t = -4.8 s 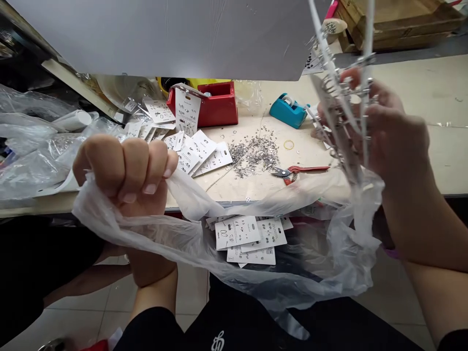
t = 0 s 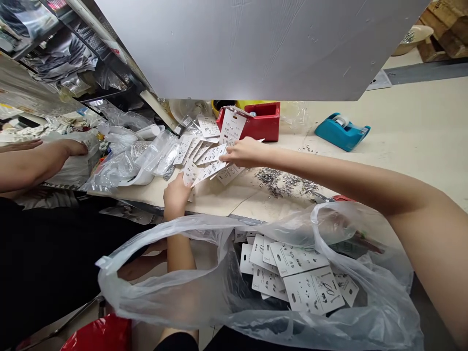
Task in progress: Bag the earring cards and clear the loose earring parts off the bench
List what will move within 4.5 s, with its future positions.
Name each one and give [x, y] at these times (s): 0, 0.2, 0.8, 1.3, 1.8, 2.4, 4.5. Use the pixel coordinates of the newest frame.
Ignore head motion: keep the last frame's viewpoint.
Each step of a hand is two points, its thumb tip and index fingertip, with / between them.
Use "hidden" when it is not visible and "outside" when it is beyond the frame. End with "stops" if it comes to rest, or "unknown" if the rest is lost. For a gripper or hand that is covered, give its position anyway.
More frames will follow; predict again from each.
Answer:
fanned bunch of white earring cards: [211, 162] [217, 153] [238, 106] [259, 87] [269, 108] [264, 104] [420, 103]
small bunch of white earring cards: [179, 180] [190, 175] [176, 176] [185, 136] [230, 118] [223, 123] hidden
left hand: [191, 182]/[186, 176] [197, 186]/[196, 171] [179, 178]/[178, 179] [186, 134]/[192, 129] [243, 120]/[240, 116] [235, 124]/[228, 121] [396, 123]/[337, 79]
right hand: [232, 156]/[223, 161] [242, 149]/[227, 150] [255, 131]/[253, 122] [270, 122]/[269, 110] [281, 128]/[279, 113] [287, 116]/[289, 104] [387, 132]/[407, 98]

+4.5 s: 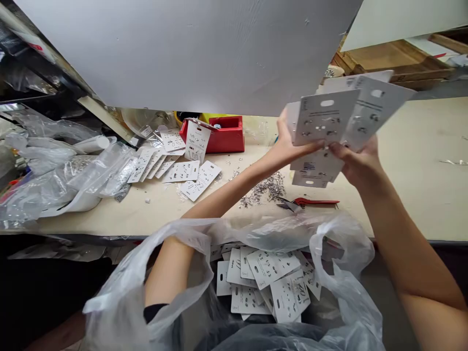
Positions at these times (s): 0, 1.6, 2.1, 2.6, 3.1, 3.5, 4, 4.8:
fanned bunch of white earring cards: [340, 125] hidden [256, 300] [273, 276] stops
stack of white earring cards: [199, 179] [199, 179] [199, 179] [201, 173] [191, 157] [225, 140] [241, 144] [253, 137]
white earring card: [197, 141] [197, 141] [197, 141] [197, 141] [197, 141] [199, 139] [200, 138] [251, 131]

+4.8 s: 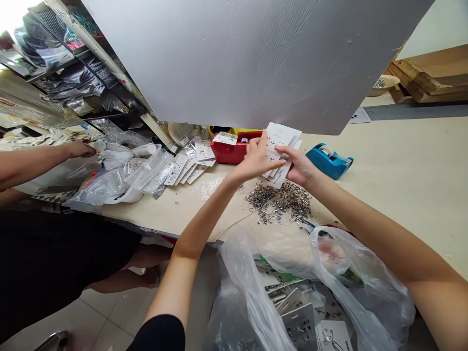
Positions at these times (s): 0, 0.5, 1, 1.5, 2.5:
stack of white earring cards: [280, 153] [273, 154] [262, 168] [264, 170] [264, 173]
white earring card: [225, 138] [222, 129] [252, 168] [262, 172] [262, 174]
left hand: [283, 161]/[268, 130] [210, 125]/[215, 128] [251, 140]/[249, 144] [198, 130]/[191, 128] [205, 165]/[203, 164]
right hand: [271, 147]/[267, 141] [271, 150]/[267, 143] [266, 148]/[254, 152] [261, 162]/[256, 160] [260, 165]/[259, 163]

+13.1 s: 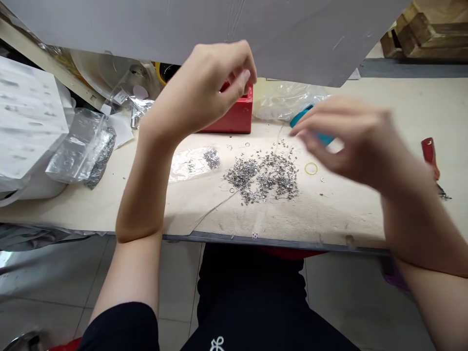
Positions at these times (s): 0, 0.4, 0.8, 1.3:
left hand: [245, 77]/[253, 86] [234, 56]/[249, 68] [230, 60]/[245, 70] [203, 34]/[226, 50]
right hand: [292, 140]/[288, 150] [229, 253]/[208, 230] [232, 212]/[219, 187] [217, 236]/[200, 212]

